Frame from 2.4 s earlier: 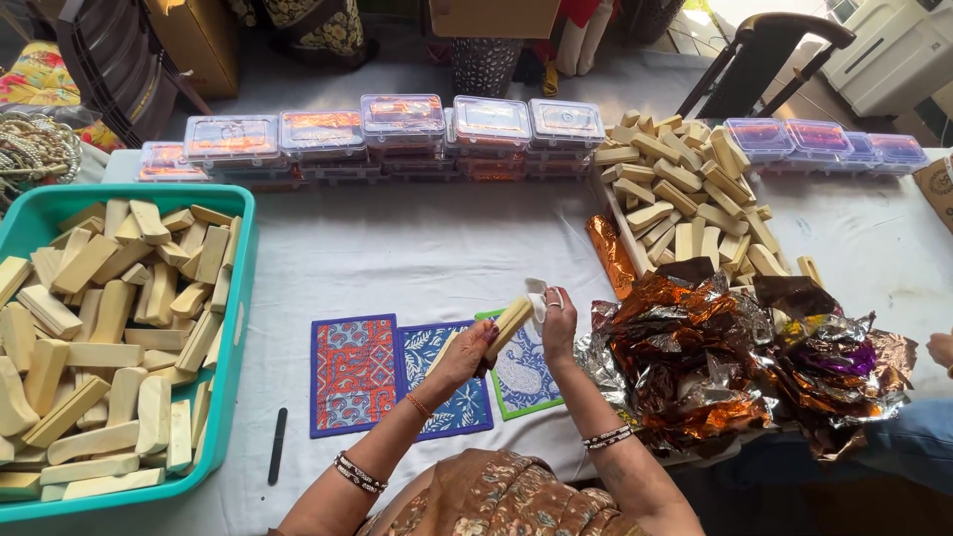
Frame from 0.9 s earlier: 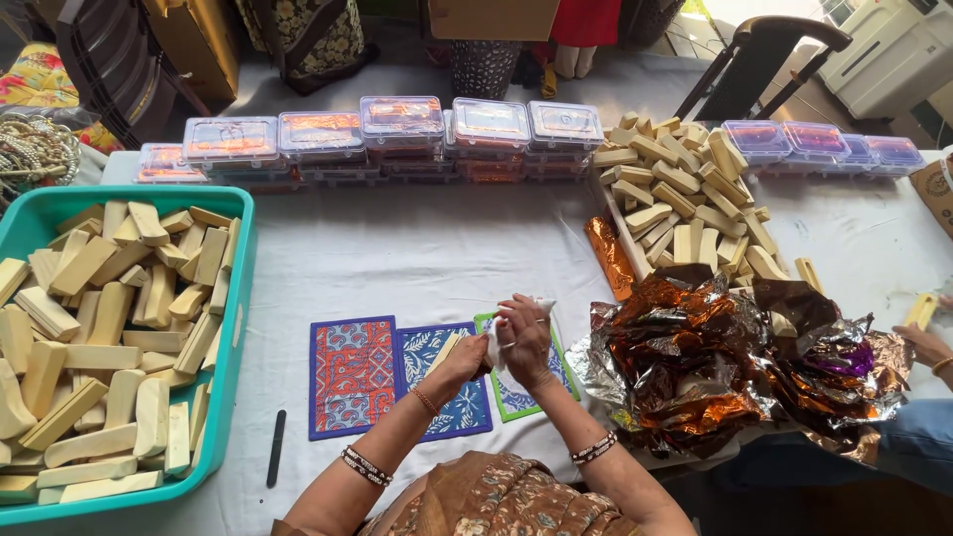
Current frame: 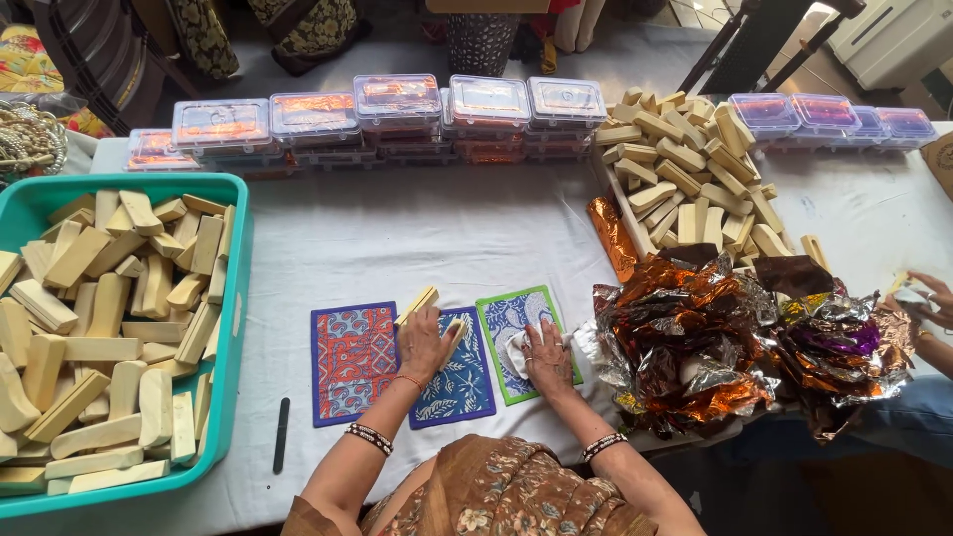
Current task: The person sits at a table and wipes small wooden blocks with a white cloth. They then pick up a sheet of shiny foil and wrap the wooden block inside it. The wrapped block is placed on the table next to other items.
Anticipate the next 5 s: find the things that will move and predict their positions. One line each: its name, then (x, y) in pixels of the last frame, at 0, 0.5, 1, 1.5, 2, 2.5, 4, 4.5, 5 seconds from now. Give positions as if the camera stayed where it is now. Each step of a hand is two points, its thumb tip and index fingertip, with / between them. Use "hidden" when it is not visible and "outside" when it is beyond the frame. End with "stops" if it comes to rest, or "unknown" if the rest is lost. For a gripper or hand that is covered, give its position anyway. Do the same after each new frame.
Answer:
pale wooden block: (451, 332) (442, 321) (493, 324) (489, 332) (485, 341) hidden (499, 318) (484, 325) (470, 330)
white cloth: (520, 350) (525, 353) (516, 308) (499, 330) (510, 318) (484, 338) (529, 294) (504, 325) (526, 309)
left hand: (455, 327)/(436, 314) (445, 329)/(434, 333) (490, 322)/(492, 340) (487, 326)/(497, 321) (486, 323)/(501, 326) (494, 331)/(499, 322) (486, 312)/(499, 316) (491, 353)/(473, 295) (479, 344)/(468, 335)
right hand: (522, 346)/(527, 324) (536, 344)/(528, 326) (503, 300)/(501, 298) (484, 337)/(481, 319) (508, 310)/(507, 301) (478, 334)/(483, 309) (537, 282)/(527, 281) (490, 339)/(491, 340) (511, 320)/(527, 331)

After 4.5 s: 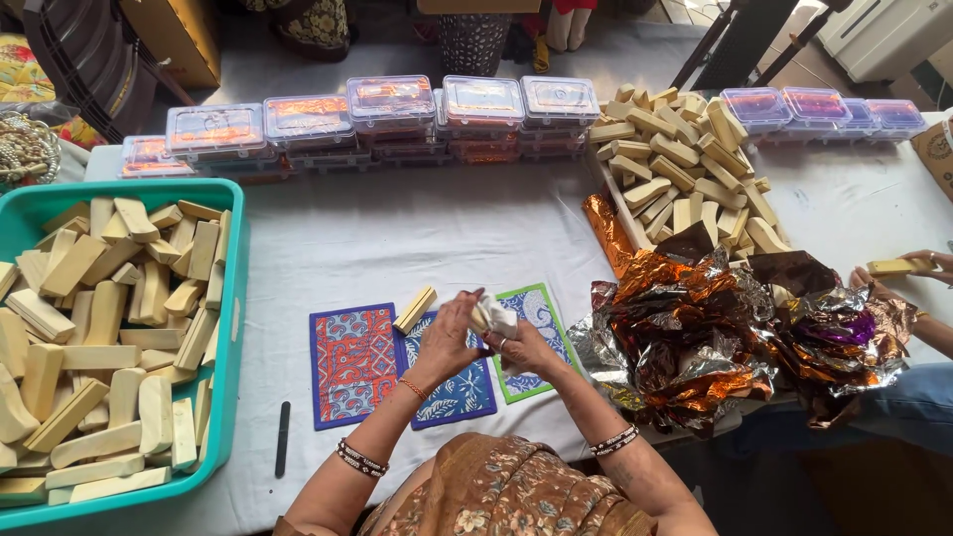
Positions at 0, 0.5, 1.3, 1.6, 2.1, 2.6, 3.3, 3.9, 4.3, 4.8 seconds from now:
pale wooden block: (415, 308) (415, 308) (415, 308) (418, 302) (412, 297) (497, 332) (490, 318) (499, 332) (498, 315) (490, 301)
pale wooden block: (479, 317) (467, 323) (445, 324) (431, 334) stops
white cloth: (500, 317) (522, 301) (524, 336) (522, 334) (528, 337) (505, 314) (506, 323) (514, 303) (479, 339) (513, 312)
left hand: (487, 345)/(468, 288) (476, 336)/(465, 328) (450, 333)/(438, 322) (410, 325)/(401, 301) (403, 304)/(397, 306) (492, 331)/(495, 347) (497, 347)/(482, 318) (497, 350)/(487, 326) (479, 319)/(490, 321) (483, 312)/(488, 318)
right hand: (486, 331)/(488, 332) (507, 312)/(523, 323) (532, 347)/(526, 319) (531, 344)/(526, 318) (539, 343)/(527, 318) (502, 315)/(504, 308) (503, 325)/(496, 313) (515, 308)/(508, 299) (476, 326)/(488, 327) (530, 291)/(519, 285)

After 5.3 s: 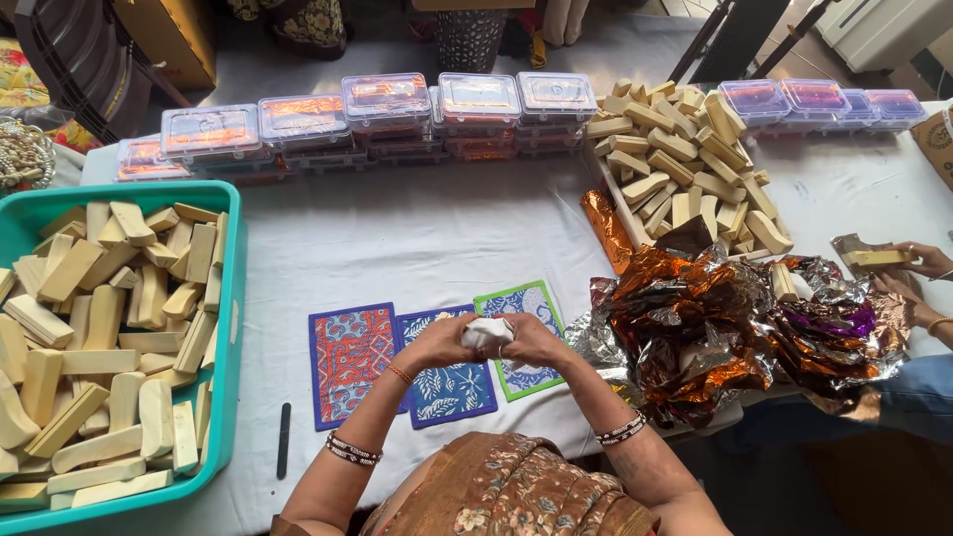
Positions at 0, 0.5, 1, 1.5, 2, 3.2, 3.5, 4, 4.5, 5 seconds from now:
pale wooden block: (485, 341) (491, 317) (495, 311) (498, 305) (488, 315) (484, 305) (502, 326) (497, 317) (496, 330) (496, 331)
white cloth: (487, 332) (510, 302) (492, 325) (540, 297) (502, 314) (506, 317) (513, 291) (510, 307) (528, 295) (516, 305)
left hand: (485, 362)/(482, 327) (500, 322)/(502, 308) (489, 310)/(500, 316) (478, 303)/(493, 306) (483, 348)/(482, 292) (482, 312)/(486, 327) (500, 326)/(509, 340) (501, 352)/(499, 336) (491, 348)/(471, 336) (504, 340)/(489, 356)
right hand: (489, 350)/(489, 321) (513, 286)/(514, 291) (480, 324)/(486, 312) (556, 281)/(536, 287) (490, 340)/(495, 331) (506, 316)/(506, 304) (518, 292)/(514, 287) (495, 314)/(494, 304) (513, 290)/(513, 303) (512, 296)/(509, 291)

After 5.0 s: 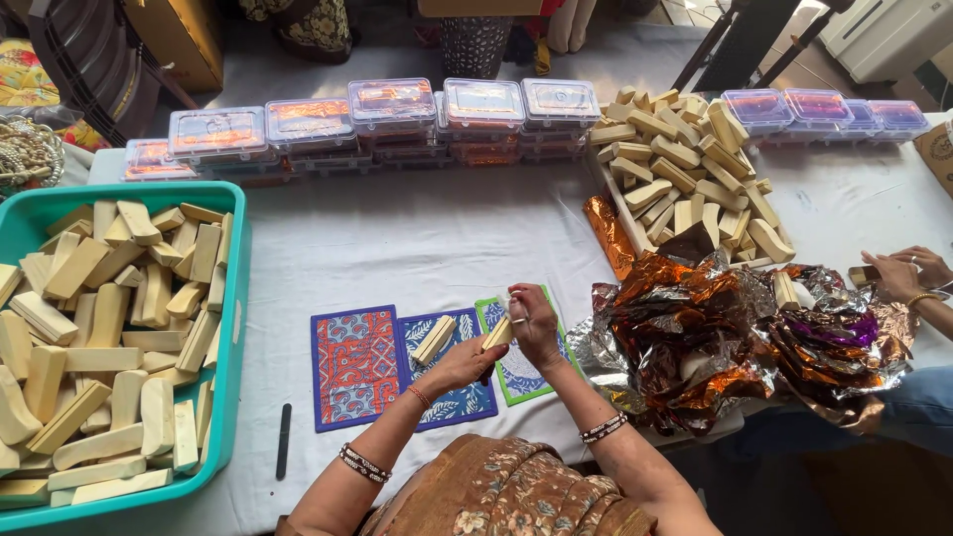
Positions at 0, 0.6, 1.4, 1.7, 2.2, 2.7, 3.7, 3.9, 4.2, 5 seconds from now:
pale wooden block: (497, 335) (503, 338) (485, 343) (490, 322) (495, 336) (476, 332) (443, 324) (438, 328) (433, 329) (437, 314)
pale wooden block: (433, 339) (433, 339) (433, 339) (433, 339) (433, 339) (433, 339) (433, 339) (433, 339) (439, 335) (449, 319)
white cloth: (518, 310) (529, 307) (501, 329) (522, 301) (506, 312) (480, 329) (520, 330) (525, 331) (561, 328) (576, 339)
left hand: (506, 345)/(491, 360) (506, 353)/(492, 358) (481, 352)/(483, 321) (494, 340)/(474, 321) (493, 324)/(504, 338) (498, 328)/(507, 324) (451, 348)/(430, 328) (444, 350)/(425, 335) (440, 353)/(420, 335) (453, 336)/(436, 320)
right hand: (514, 300)/(511, 296) (520, 303)/(517, 301) (488, 350)/(491, 339) (499, 302)/(512, 303) (502, 308)/(502, 301) (481, 340)/(472, 324) (512, 352)/(518, 325) (525, 348)/(526, 327) (565, 342)/(564, 323) (525, 358)/(535, 337)

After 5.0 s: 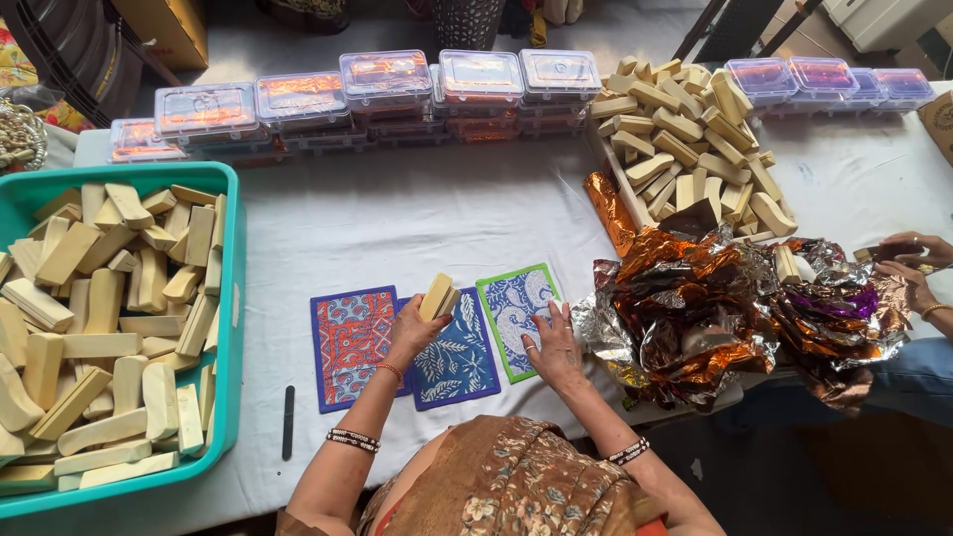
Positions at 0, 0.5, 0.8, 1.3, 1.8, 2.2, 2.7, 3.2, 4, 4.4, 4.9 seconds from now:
pale wooden block: (435, 296) (454, 275) (474, 265) (477, 267) (480, 266) (479, 307) (482, 318) (485, 317) (479, 316) (482, 313) (486, 313)
pale wooden block: (447, 302) (470, 292) (494, 281) (499, 274) (493, 268) (483, 310) (494, 322) (512, 324) (537, 324) (554, 318) (568, 319)
pile of crumpled copper foil sheets: (683, 317) (683, 317) (683, 317) (683, 317) (683, 317) (683, 317) (683, 317) (683, 317) (712, 313) (703, 308) (704, 309)
left hand: (451, 318)/(434, 302) (471, 283)/(467, 278) (484, 273)/(481, 265) (466, 260)/(488, 258) (497, 282)/(483, 251) (479, 333)/(475, 295) (477, 336)/(478, 307) (472, 337)/(477, 305) (476, 333)/(470, 306) (480, 331)/(472, 304) (488, 330)/(476, 305)
right hand: (524, 339)/(534, 317) (497, 310)/(504, 289) (488, 303)/(496, 279) (505, 287)/(501, 255) (497, 295)/(501, 259) (492, 329)/(488, 283) (498, 334)/(491, 305) (497, 332)/(491, 305) (613, 292)/(606, 288) (714, 257)/(711, 249) (685, 273)/(694, 257)

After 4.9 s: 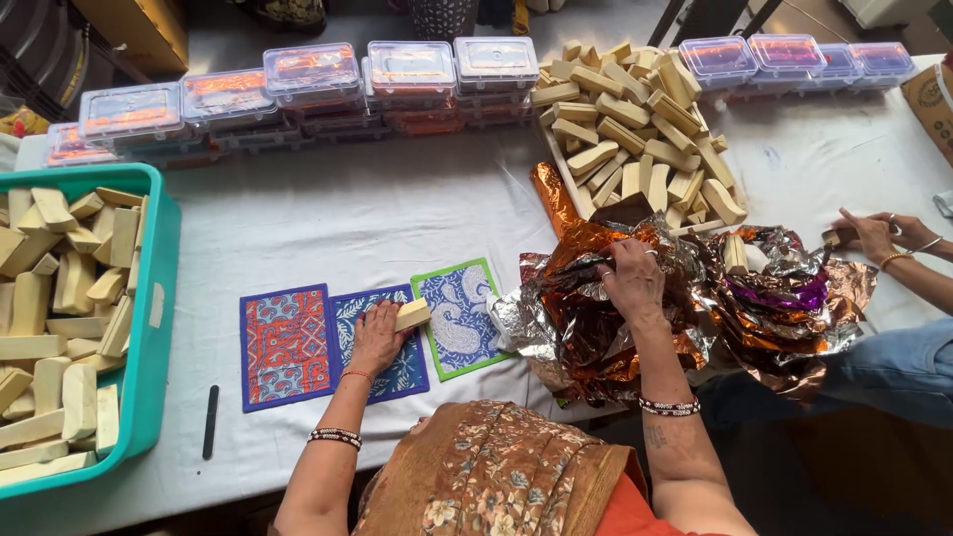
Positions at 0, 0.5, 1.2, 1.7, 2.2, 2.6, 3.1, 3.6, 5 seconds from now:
pale wooden block: (408, 311) (410, 312) (411, 312) (410, 311) (411, 310) (381, 289) (435, 283) (433, 305) (433, 304)
pale wooden block: (412, 320) (413, 320) (414, 320) (413, 320) (414, 318) (388, 295) (439, 291) (438, 313) (438, 312)
shiny silver foil sheet: hidden hidden (565, 300) (554, 290) (478, 221) (440, 228) (417, 274) stops
left hand: (409, 329)/(399, 303) (411, 330)/(399, 305) (412, 330)/(401, 304) (412, 328)/(400, 304) (413, 327)/(400, 303) (386, 301)/(373, 288) (435, 301)/(422, 278) (430, 322)/(420, 296) (428, 322)/(420, 296)
right hand: (599, 271)/(608, 254) (595, 275)/(592, 268) (600, 257)/(605, 242) (569, 261)/(558, 232) (530, 218)/(530, 211) (474, 247)/(476, 247) (458, 276)/(458, 262) (525, 291)/(519, 251) (551, 284)/(561, 256)

